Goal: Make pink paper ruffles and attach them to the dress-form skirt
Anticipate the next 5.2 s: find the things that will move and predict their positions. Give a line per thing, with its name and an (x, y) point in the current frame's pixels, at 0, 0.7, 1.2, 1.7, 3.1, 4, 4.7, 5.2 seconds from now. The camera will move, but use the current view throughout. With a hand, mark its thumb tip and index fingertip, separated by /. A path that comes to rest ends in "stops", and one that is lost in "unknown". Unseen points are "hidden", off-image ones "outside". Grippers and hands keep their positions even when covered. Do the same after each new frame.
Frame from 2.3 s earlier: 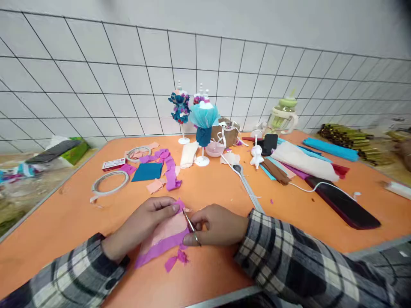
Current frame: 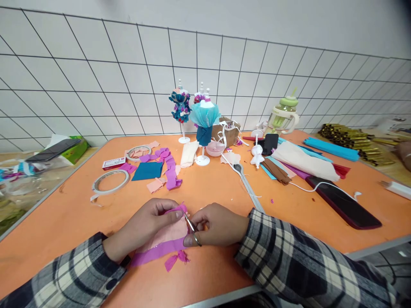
pink crepe paper strip with purple edges: (164, 238) (165, 237) (165, 236) (165, 237) hidden (166, 239) (161, 227) (159, 193)
small metal scissors: (191, 226) (192, 227) (191, 226) (191, 227) (191, 226) (192, 226) (198, 216) (212, 214)
left hand: (186, 212)/(182, 224) (183, 209)/(179, 222) (183, 207)/(175, 224) (182, 207)/(173, 225) unknown
right hand: (181, 251)/(196, 242) (181, 251)/(197, 241) (181, 252)/(198, 242) (180, 253)/(195, 245) (179, 252)/(195, 247) (180, 253)/(195, 246) (189, 240)/(189, 219) (208, 238)/(195, 203)

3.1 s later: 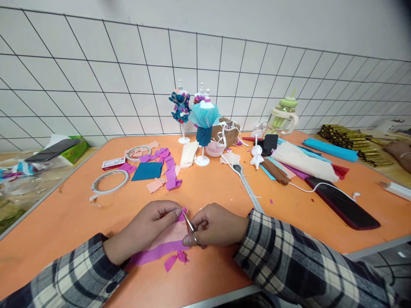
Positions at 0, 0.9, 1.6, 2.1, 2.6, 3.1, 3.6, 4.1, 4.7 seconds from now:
pink crepe paper strip with purple edges: hidden (165, 239) (161, 227) (159, 193) (150, 190) (140, 179) stops
small metal scissors: (191, 226) (191, 226) (197, 217) (211, 216) (203, 200) (209, 189) (213, 181) stops
purple paper scraps: (177, 259) (177, 259) (177, 259) (177, 259) (177, 259) (177, 259) (177, 259) (177, 259) (170, 267)
right hand: (179, 253)/(195, 247) (179, 253)/(194, 246) (188, 241)/(188, 219) (208, 238)/(195, 204) (209, 209)/(197, 188) (186, 206)/(176, 204) (213, 190)/(215, 185) (212, 207)/(203, 202) (175, 275)/(172, 278)

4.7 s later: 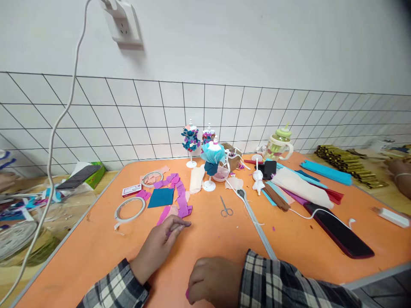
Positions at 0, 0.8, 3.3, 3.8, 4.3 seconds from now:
pink crepe paper strip with purple edges: (168, 214) (168, 214) (168, 214) (165, 230) (171, 234)
purple paper scraps: (188, 294) (195, 235) hidden hidden hidden
left hand: (184, 227)/(188, 222) (202, 236)/(204, 240) unknown
right hand: (193, 303)/(190, 305) (202, 238)/(196, 240) (236, 148)/(233, 145) (227, 195)/(221, 183) (210, 219)/(208, 207)

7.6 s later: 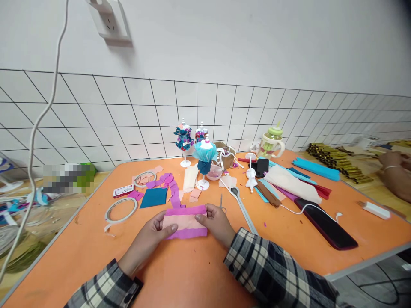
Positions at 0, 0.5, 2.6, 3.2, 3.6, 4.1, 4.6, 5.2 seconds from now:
pink crepe paper strip with purple edges: (185, 222) (196, 219) (207, 241) (207, 240) (206, 239) (207, 236) (195, 225) (195, 228)
mini dress form with light blue ruffles and teal skirt: (205, 159) (205, 159) (184, 158) (200, 159) (202, 161) (204, 163) stops
left hand: (179, 224)/(180, 213) (182, 205)/(180, 194) (183, 158)/(183, 154) (195, 161)/(194, 155) (204, 176)/(195, 163) (201, 183)/(199, 177) (196, 240)/(193, 241) (187, 236)/(190, 239)
right hand: (194, 217)/(196, 215) (200, 226)/(201, 214) (217, 264)/(216, 265) (211, 266)/(213, 265) (210, 264)/(212, 263) (211, 265)/(211, 262) (202, 234)/(199, 235) (202, 243)/(200, 238)

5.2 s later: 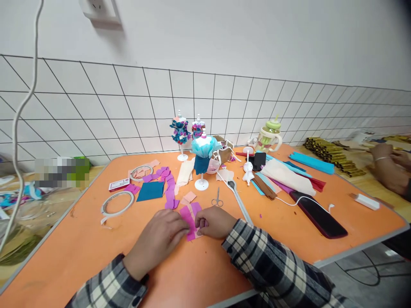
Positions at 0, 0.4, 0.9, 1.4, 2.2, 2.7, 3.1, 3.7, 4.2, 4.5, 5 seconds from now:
pink crepe paper strip with purple edges: (191, 220) (192, 218) (192, 215) (191, 215) (197, 241) (197, 237) (194, 238) (195, 241) (189, 229) (185, 217) (191, 210)
left hand: (184, 228)/(187, 231) (195, 239)/(200, 239) (187, 230)/(190, 234) (189, 228)/(191, 231) (191, 219)/(191, 220) (186, 216)/(191, 217) (186, 218)/(188, 226) (189, 221)/(195, 217) (188, 213)/(186, 216) (179, 208)/(183, 208) (194, 234)/(193, 226)
right hand: (198, 235)/(196, 230) (200, 233)/(197, 229) (196, 228)/(197, 228) (197, 229)/(196, 228) (199, 217)/(196, 218) (198, 215)/(196, 215) (201, 219)/(202, 222) (199, 221)/(200, 220) (193, 213)/(193, 209) (191, 216)/(190, 217) (197, 222)/(196, 223)

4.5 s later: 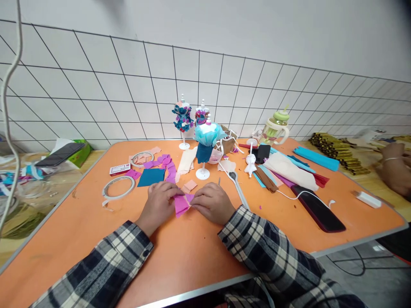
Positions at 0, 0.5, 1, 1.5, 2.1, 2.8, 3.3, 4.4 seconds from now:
pink crepe paper strip with purple edges: (184, 204) (191, 198) (194, 196) (194, 195) (201, 239) (193, 222) (191, 222) (189, 213)
left hand: (179, 195)/(183, 195) (193, 220)/(192, 213) (186, 210)/(189, 209) (191, 209)/(194, 213) (180, 191)/(186, 197) (188, 208)/(186, 211) (184, 207)/(187, 215) (186, 202)/(187, 205)
right hand: (191, 203)/(190, 204) (196, 210)/(195, 210) (197, 207)/(195, 204) (199, 206)/(197, 206) (197, 228)/(196, 225) (199, 207)/(196, 207) (198, 209)/(199, 212) (192, 203)/(193, 202)

